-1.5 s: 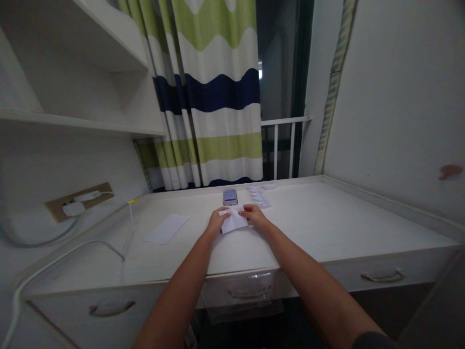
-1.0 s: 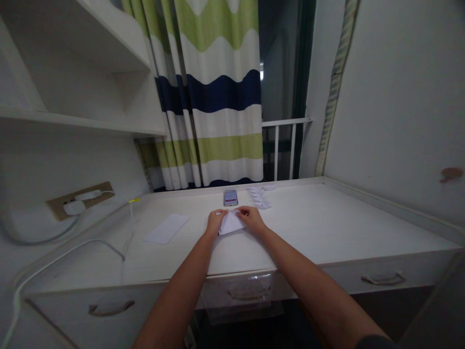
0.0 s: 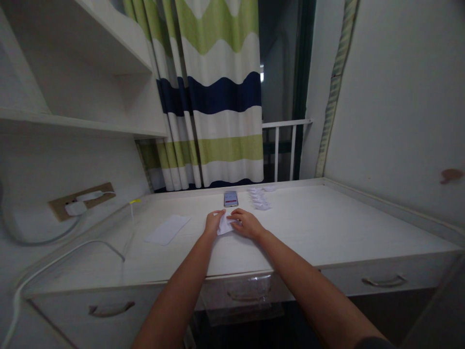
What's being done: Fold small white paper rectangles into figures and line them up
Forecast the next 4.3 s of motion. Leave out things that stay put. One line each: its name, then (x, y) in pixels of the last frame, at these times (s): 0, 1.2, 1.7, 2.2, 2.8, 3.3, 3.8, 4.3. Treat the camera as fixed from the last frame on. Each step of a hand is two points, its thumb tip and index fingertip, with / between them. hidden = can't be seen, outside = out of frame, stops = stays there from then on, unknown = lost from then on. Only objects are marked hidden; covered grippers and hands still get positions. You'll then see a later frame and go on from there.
white paper being folded: (225, 226) (234, 218) (235, 219) (234, 217) stops
left hand: (227, 210)/(226, 213) (237, 220)/(234, 212) (239, 221)/(237, 212) (236, 218)/(233, 210) (234, 216)/(231, 209) (233, 215)/(229, 208) (231, 214)/(227, 207) (233, 217)/(230, 209)
right hand: (232, 224)/(226, 219) (237, 212)/(237, 214) (239, 211)/(240, 213) (238, 212)/(239, 215) stops

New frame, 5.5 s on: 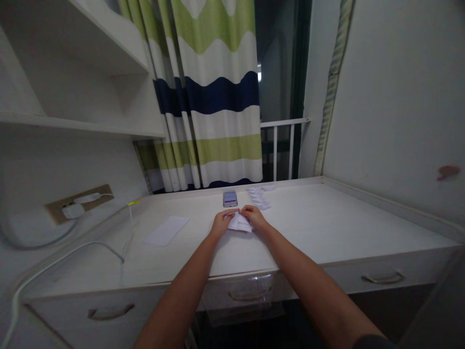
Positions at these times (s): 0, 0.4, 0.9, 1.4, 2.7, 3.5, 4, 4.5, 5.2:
left hand: (235, 214)/(239, 210) (234, 213)/(238, 210) (237, 214)/(237, 217) (238, 218)/(238, 222) (241, 223)/(237, 228) (242, 221)/(240, 227) (241, 223)/(240, 227) (239, 216)/(241, 221) (237, 213)/(240, 219)

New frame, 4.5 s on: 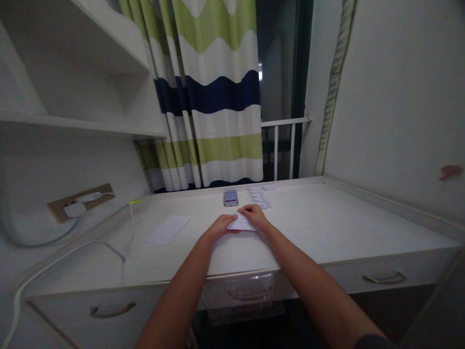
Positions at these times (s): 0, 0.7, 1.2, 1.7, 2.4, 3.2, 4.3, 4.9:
white paper being folded: (241, 223) (241, 221) (235, 221) (230, 216) (232, 220) (238, 214) stops
left hand: (239, 215)/(241, 221) (237, 213)/(240, 219) (236, 215)/(234, 219) (232, 213)/(230, 210) (233, 214)/(232, 213) (236, 213)/(236, 212) (234, 211)/(234, 207) (231, 212)/(232, 209)

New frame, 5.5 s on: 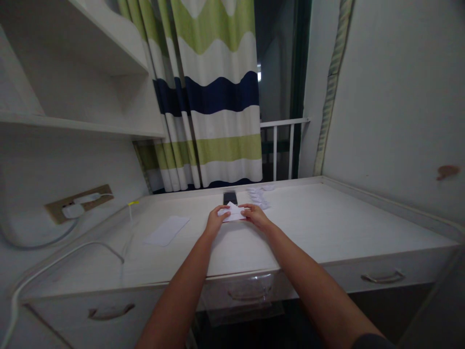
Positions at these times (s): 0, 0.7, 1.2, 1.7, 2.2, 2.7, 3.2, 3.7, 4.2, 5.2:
left hand: (231, 213)/(230, 208) (230, 211)/(232, 209) (227, 210)/(228, 208) (226, 209)/(229, 208) (232, 213)/(231, 207) (231, 213)/(231, 208) (231, 214)/(231, 211) (235, 214)/(236, 213) stops

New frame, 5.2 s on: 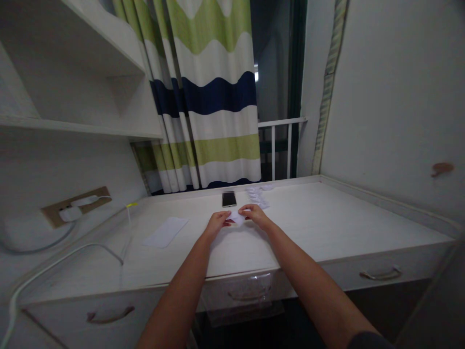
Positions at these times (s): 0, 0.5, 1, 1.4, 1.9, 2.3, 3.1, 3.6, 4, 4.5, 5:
left hand: (233, 212)/(234, 216) (231, 211)/(232, 213) (234, 215)/(234, 216) (235, 214)/(234, 219) (237, 218)/(236, 220) (235, 215)/(232, 214) (235, 215)/(233, 214) (238, 220)/(234, 211) (236, 220)/(234, 211) (233, 218)/(234, 213) (230, 218)/(235, 210)

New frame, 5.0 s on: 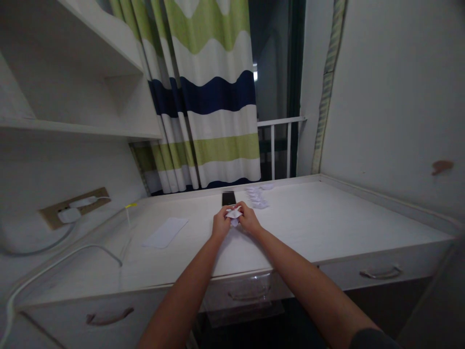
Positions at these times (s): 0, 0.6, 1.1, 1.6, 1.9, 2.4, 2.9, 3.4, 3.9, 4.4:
left hand: (229, 218)/(234, 210) (233, 214)/(234, 209) (233, 212)/(231, 210) (237, 214)/(233, 212) (238, 214)/(237, 215) (236, 214)/(236, 217) (234, 211)/(234, 215) (232, 211)/(233, 212) (236, 216)/(235, 212) (233, 218)/(234, 212)

